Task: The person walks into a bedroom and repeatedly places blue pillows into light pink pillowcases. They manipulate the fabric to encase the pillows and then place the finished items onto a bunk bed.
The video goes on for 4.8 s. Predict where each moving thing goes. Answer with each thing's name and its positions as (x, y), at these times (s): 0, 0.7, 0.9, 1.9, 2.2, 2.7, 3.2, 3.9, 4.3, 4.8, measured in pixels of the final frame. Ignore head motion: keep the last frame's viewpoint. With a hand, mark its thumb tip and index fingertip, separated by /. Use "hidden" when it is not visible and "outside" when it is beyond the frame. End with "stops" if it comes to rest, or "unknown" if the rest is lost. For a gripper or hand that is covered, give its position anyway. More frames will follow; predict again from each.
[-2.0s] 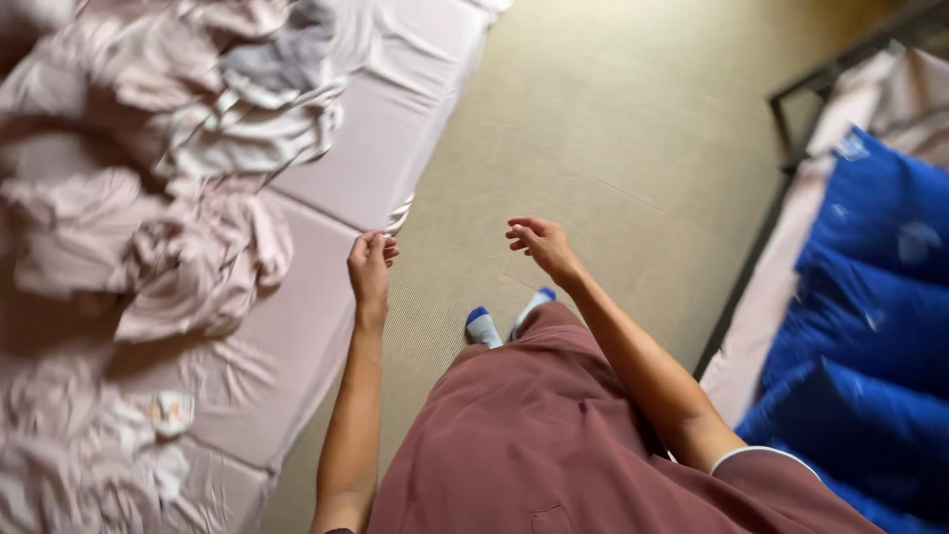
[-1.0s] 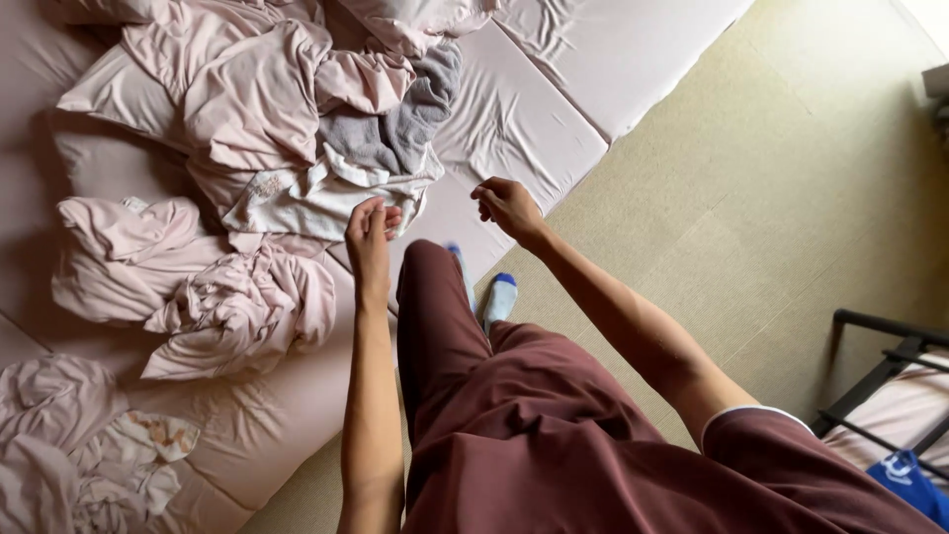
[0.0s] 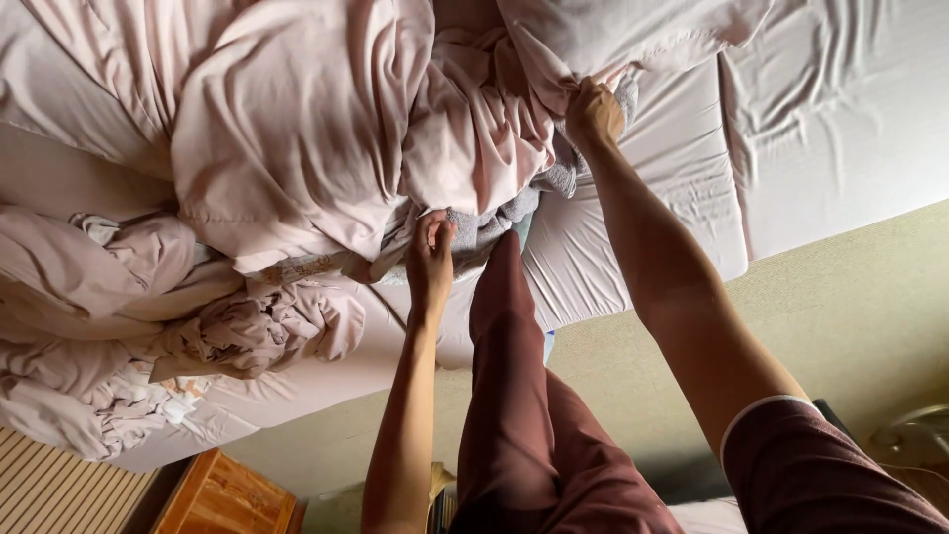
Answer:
light pink pillowcase: (623, 36) (637, 478) outside outside outside outside outside outside outside outside
left hand: (452, 224)/(447, 213) (599, 393)/(581, 382) outside outside outside outside outside outside outside outside
right hand: (576, 78)/(566, 88) (699, 458)/(659, 438) outside outside outside outside outside outside outside outside

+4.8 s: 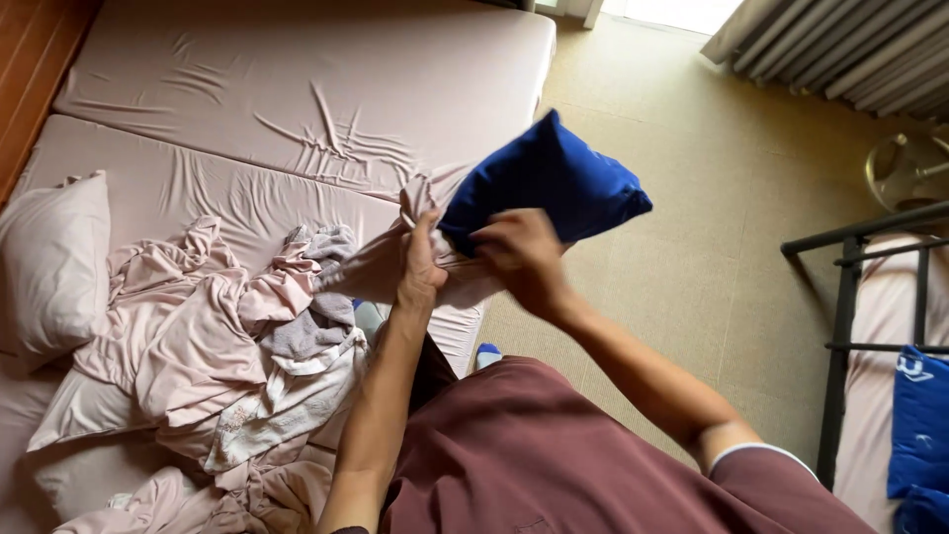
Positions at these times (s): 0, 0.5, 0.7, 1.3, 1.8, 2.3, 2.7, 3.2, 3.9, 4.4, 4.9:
light pink pillowcase: (389, 264) (311, 292) (271, 296) (327, 352) (525, 382) (746, 434) (745, 499) (771, 521) outside outside outside
blue nautical print pillow: (541, 185) (498, 238) (455, 270) (423, 403) (706, 449) outside outside outside outside outside outside
left hand: (437, 203)/(432, 212) (406, 238)/(382, 224) (321, 265)/(306, 259) (262, 312)/(269, 303) (498, 319)/(505, 311) (757, 458)/(768, 460) (832, 479)/(815, 474) (815, 503)/(810, 493) outside outside outside
right hand: (500, 233)/(494, 218) (433, 264)/(441, 228) (406, 297)/(421, 279) (446, 458)/(479, 450) (772, 481)/(792, 529) outside outside outside outside outside outside

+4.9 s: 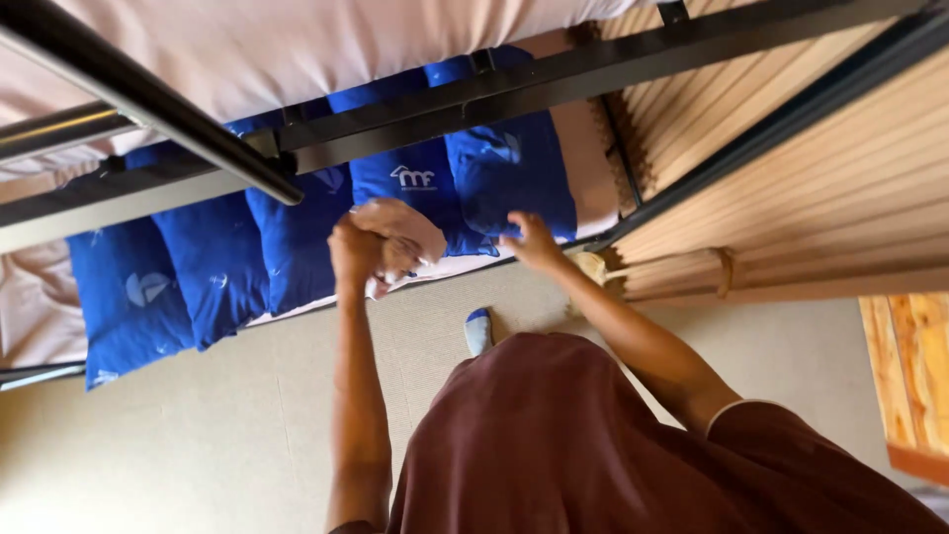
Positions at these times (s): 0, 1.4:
light pink pillowcase: (400, 237) outside
left hand: (370, 228)/(369, 221) outside
right hand: (499, 239)/(508, 214) outside

